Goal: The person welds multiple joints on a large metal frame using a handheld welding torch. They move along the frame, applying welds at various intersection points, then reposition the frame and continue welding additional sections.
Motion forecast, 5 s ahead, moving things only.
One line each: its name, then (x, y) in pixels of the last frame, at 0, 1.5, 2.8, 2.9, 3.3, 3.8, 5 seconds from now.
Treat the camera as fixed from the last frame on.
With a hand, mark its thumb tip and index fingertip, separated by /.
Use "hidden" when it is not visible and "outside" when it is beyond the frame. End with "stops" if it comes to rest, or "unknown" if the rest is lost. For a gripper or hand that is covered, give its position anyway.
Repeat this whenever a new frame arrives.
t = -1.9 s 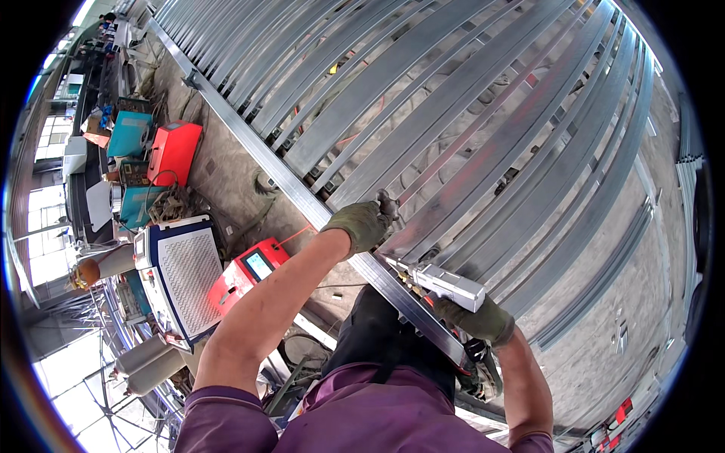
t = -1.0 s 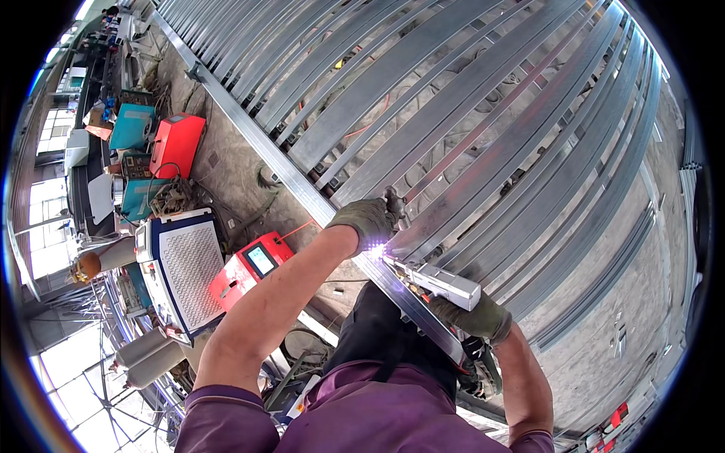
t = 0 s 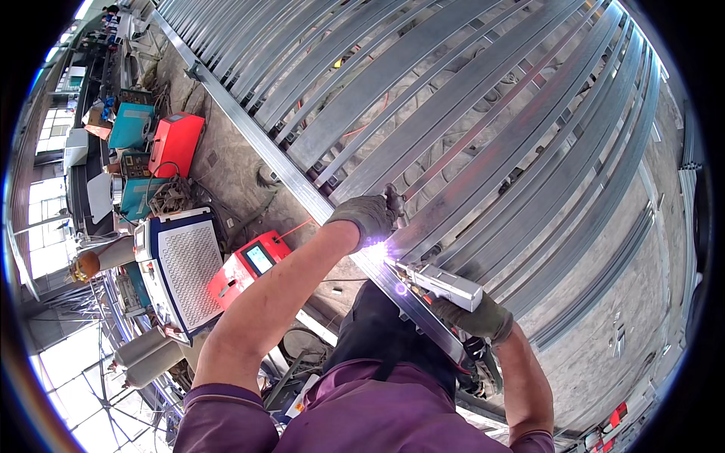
silver handheld welding torch: (444, 284) (449, 290) (453, 295) (453, 295) (455, 297) (456, 298) (458, 303)
right hand: (435, 309)/(430, 291) (441, 314)/(435, 295) (446, 319)/(440, 302) (446, 319)/(440, 303) (446, 320)/(442, 302) (448, 323)/(444, 306) (450, 328)/(447, 309)

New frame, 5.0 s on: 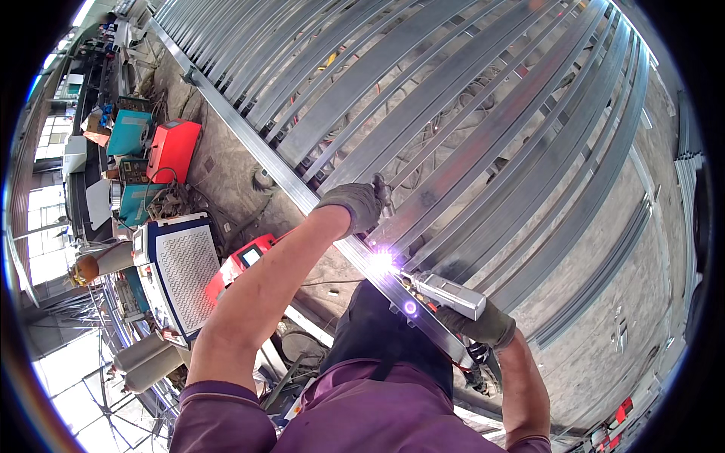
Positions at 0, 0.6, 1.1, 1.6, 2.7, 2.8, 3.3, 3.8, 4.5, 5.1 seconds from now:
silver handheld welding torch: (449, 293) (451, 296) (453, 300) (476, 310) (494, 344) (507, 357) (600, 422) hidden (509, 301) (497, 292)
hammer with long metal handle: (382, 195) (382, 195) (381, 195) (377, 193) (310, 310) (317, 320) (332, 279) (320, 238) (396, 229) (403, 235)
left hand: (373, 203)/(367, 208) (374, 198)/(366, 204) (370, 206)/(365, 199) (379, 202)/(365, 210) (318, 314)/(316, 321) (323, 325)/(319, 331) (339, 289)/(339, 291) (330, 245)/(329, 239) (401, 237)/(390, 234) (403, 243)/(392, 240)
right hand: (441, 319)/(438, 301) (443, 321)/(439, 303) (446, 324)/(441, 309) (457, 340)/(459, 324) (476, 361)/(476, 350) (486, 370)/(484, 363) (599, 423)/(593, 408) unknown

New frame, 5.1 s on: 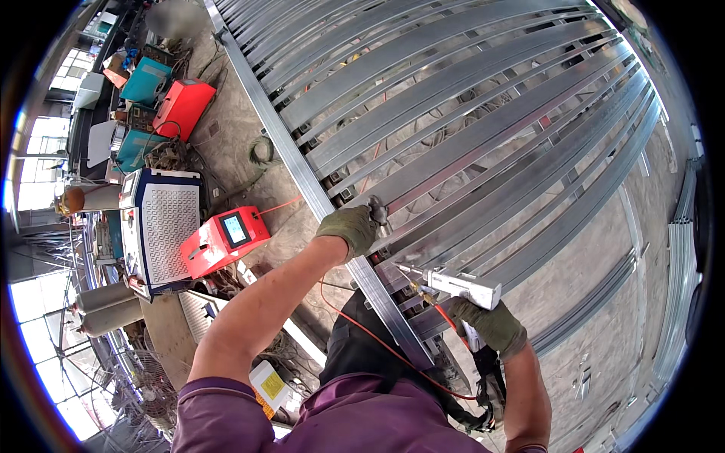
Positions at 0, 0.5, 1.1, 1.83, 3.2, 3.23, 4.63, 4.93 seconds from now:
silver handheld welding torch: (460, 285) (451, 274) (429, 268) (422, 273) (426, 280) (426, 280) (471, 312) (442, 296)
hammer with long metal handle: (378, 215) (376, 211) (331, 231) (332, 231) (332, 230) (332, 230) (390, 236) (393, 236)
left hand: (376, 222)/(367, 219) (372, 222)/(361, 221) (339, 239)/(335, 232) (340, 239)/(331, 231) (339, 237)/(332, 229) (339, 237)/(332, 229) (386, 244)/(378, 239) (389, 241)/(377, 244)
right hand: (454, 305)/(450, 294) (443, 292)/(438, 279) (419, 286)/(416, 274) (410, 294)/(411, 282) (412, 301)/(414, 288) (412, 301)/(414, 288) (460, 329)/(458, 311) (431, 313)/(429, 300)

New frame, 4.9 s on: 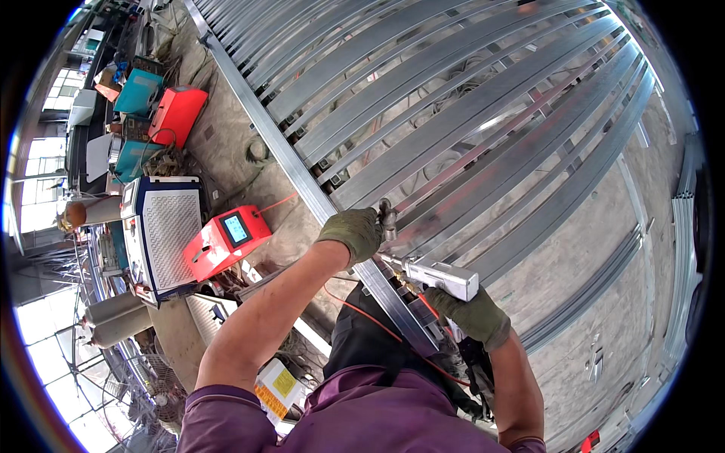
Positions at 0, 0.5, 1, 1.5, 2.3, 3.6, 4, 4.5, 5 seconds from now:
silver handheld welding torch: (439, 277) (430, 275) (428, 278) (428, 282) (431, 285) (436, 291) (437, 293) (439, 295) (441, 297)
right hand: (428, 295)/(427, 282) (420, 293)/(418, 281) (414, 301)/(416, 282) (416, 301)/(416, 286) (417, 305)/(419, 288) (432, 305)/(425, 290) (423, 314)/(423, 295) stops

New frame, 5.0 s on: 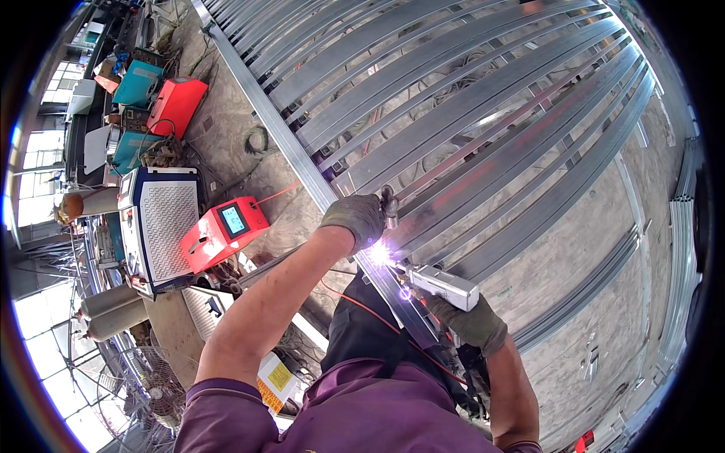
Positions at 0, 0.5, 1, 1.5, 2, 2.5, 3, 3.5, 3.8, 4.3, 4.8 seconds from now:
silver handheld welding torch: (443, 287) (446, 288) (447, 290) (449, 292) (450, 295) (451, 297) (451, 302) (476, 316) (474, 323) (459, 314) (455, 313)
hammer with long metal handle: (389, 207) (390, 207) (389, 206) (389, 206) (389, 206) (388, 207) (387, 206) (403, 218) (420, 241) stops
left hand: (379, 216)/(372, 217) (384, 213)/(377, 211) (379, 215)/(371, 217) (383, 214)/(375, 214) (380, 215)/(378, 209) (383, 213)/(379, 213) (387, 206)/(375, 212) (396, 225)/(386, 223) (418, 246)/(415, 242) (417, 245)/(411, 237) (416, 245)/(411, 234)
right hand: (429, 303)/(428, 284) (431, 303)/(428, 286) (432, 309)/(431, 290) (434, 311)/(433, 290) (437, 311)/(434, 294) (437, 316)/(435, 301) (438, 321)/(438, 307) (465, 333)/(461, 321) (463, 340)/(461, 324) (446, 332)/(445, 316) (443, 331)/(441, 318)

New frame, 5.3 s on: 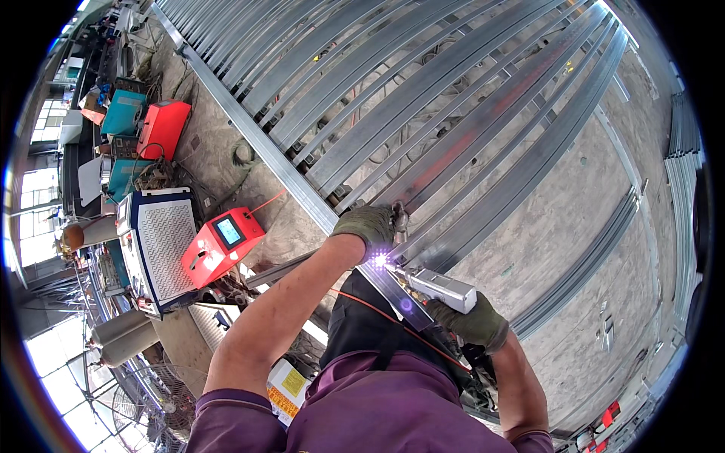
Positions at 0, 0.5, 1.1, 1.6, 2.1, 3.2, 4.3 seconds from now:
silver handheld welding torch: (442, 290) (443, 291) (445, 294) (447, 296) (466, 300) (462, 303) (450, 302)
hammer with long metal handle: (399, 222) (399, 222) (399, 221) (399, 221) (399, 219) (419, 231) (417, 232)
left hand: (395, 228)/(390, 218) (398, 229)/(395, 226) (396, 234)/(393, 226) (393, 234)/(390, 221) (395, 223)/(394, 221) (413, 240)/(404, 233) (412, 238)/(401, 238)
right hand: (430, 310)/(432, 295) (431, 311)/(431, 291) (433, 315)/(434, 299) (433, 316)/(433, 301) (455, 320)/(452, 309) (456, 321)/(449, 306) (442, 323)/(437, 309)

